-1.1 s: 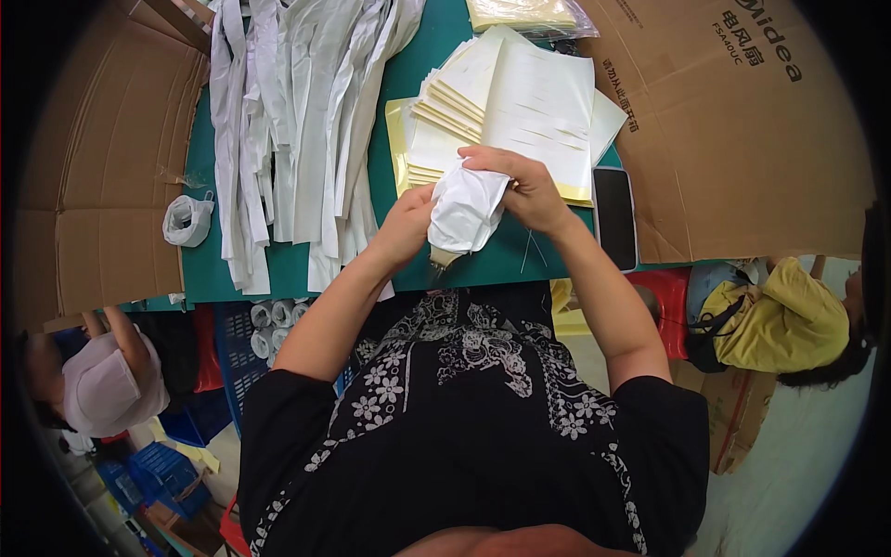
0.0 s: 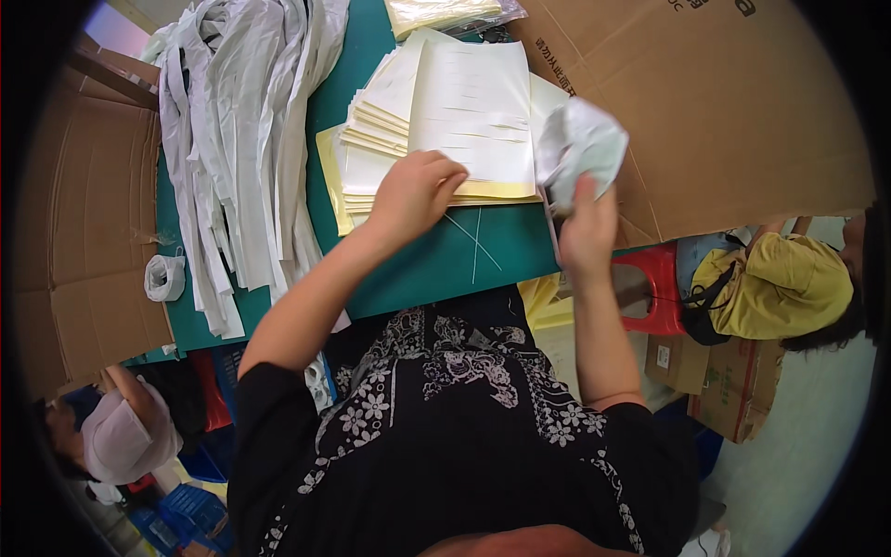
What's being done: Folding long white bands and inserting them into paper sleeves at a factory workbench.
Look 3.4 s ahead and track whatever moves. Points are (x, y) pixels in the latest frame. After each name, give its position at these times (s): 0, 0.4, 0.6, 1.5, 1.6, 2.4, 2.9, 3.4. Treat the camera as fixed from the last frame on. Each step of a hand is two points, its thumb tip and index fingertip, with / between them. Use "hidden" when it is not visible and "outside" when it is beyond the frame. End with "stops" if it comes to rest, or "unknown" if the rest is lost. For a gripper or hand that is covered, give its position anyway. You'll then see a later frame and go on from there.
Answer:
coiled white band: (581, 150) (546, 98) (533, 100) (531, 120) (526, 123) (412, 149) (406, 173) (380, 167)
small white adhesive paper strip: hidden (498, 160) (498, 162) (487, 175) (451, 159) (425, 188) (418, 208) (392, 215)
left hand: (459, 179)/(461, 176) (477, 182)/(472, 175) (476, 181)/(475, 171) (457, 179)/(459, 178) (441, 154)/(446, 154) (420, 190)/(405, 212) (391, 202)/(369, 215) (380, 227)/(385, 198)
right hand: (587, 174)/(576, 151) (555, 109)/(537, 97) (540, 103)/(521, 98) (536, 128)/(520, 120) (526, 130)/(514, 124) (432, 193)/(435, 168) (414, 212)/(415, 196) (399, 219)/(390, 192)

